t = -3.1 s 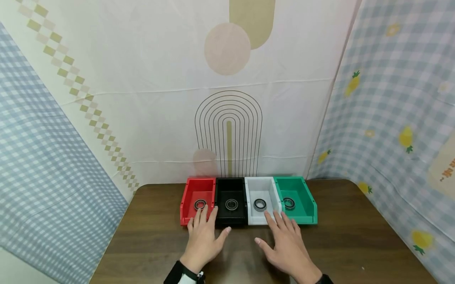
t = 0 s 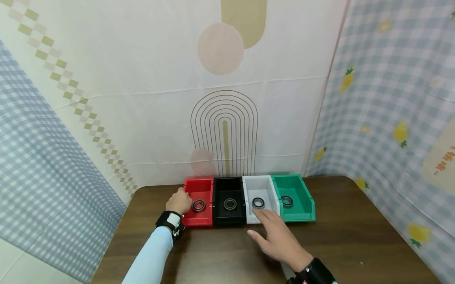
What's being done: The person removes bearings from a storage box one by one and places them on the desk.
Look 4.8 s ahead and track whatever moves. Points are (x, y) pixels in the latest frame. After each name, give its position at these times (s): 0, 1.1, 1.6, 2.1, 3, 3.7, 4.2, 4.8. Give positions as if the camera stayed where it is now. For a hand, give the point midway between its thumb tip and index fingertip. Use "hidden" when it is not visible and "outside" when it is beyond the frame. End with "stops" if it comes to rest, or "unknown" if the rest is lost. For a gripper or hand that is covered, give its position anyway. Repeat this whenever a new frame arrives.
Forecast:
right hand: (252, 218) (209, 198) (203, 203) (199, 202) (202, 210) stops

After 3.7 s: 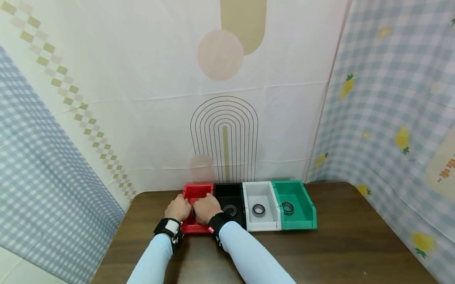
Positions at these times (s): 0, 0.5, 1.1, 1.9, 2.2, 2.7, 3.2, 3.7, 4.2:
right hand: (201, 214) (201, 214) (201, 215) (198, 214) (194, 211) (193, 209) (193, 210) (197, 211) (197, 214)

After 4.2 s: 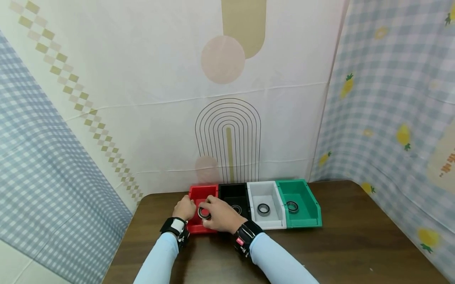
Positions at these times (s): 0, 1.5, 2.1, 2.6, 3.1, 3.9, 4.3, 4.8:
black and silver ball bearing: (204, 212) (199, 236) (196, 253) (195, 258) stops
right hand: (203, 213) (198, 238) (196, 256) (196, 262) stops

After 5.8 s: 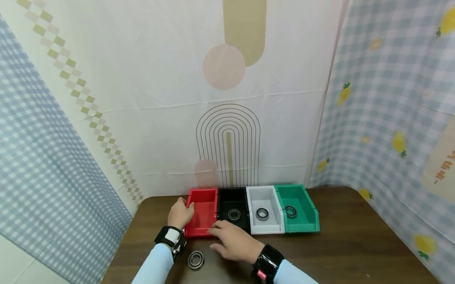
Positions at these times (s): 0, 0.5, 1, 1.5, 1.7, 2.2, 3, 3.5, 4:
left hand: (191, 203) (197, 212) (214, 233) (216, 235) (217, 235) (221, 227) (221, 205) (220, 200) (219, 201)
right hand: (211, 238) (234, 237) (249, 244) stops

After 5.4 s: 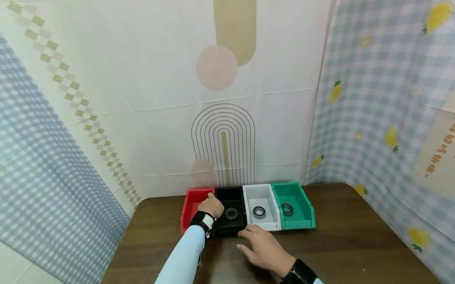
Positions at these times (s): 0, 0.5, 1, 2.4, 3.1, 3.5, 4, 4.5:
right hand: (239, 241) (232, 228) (228, 218) (232, 218) (232, 217) stops

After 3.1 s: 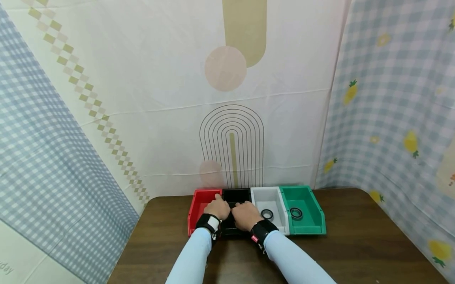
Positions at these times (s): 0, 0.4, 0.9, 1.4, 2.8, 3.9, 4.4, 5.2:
black and silver ball bearing: hidden hidden hidden hidden (233, 214) (233, 237) (234, 249) (236, 254)
right hand: (239, 219) (239, 219) (238, 218) (237, 216) (235, 215) (231, 239) (233, 249) (235, 255)

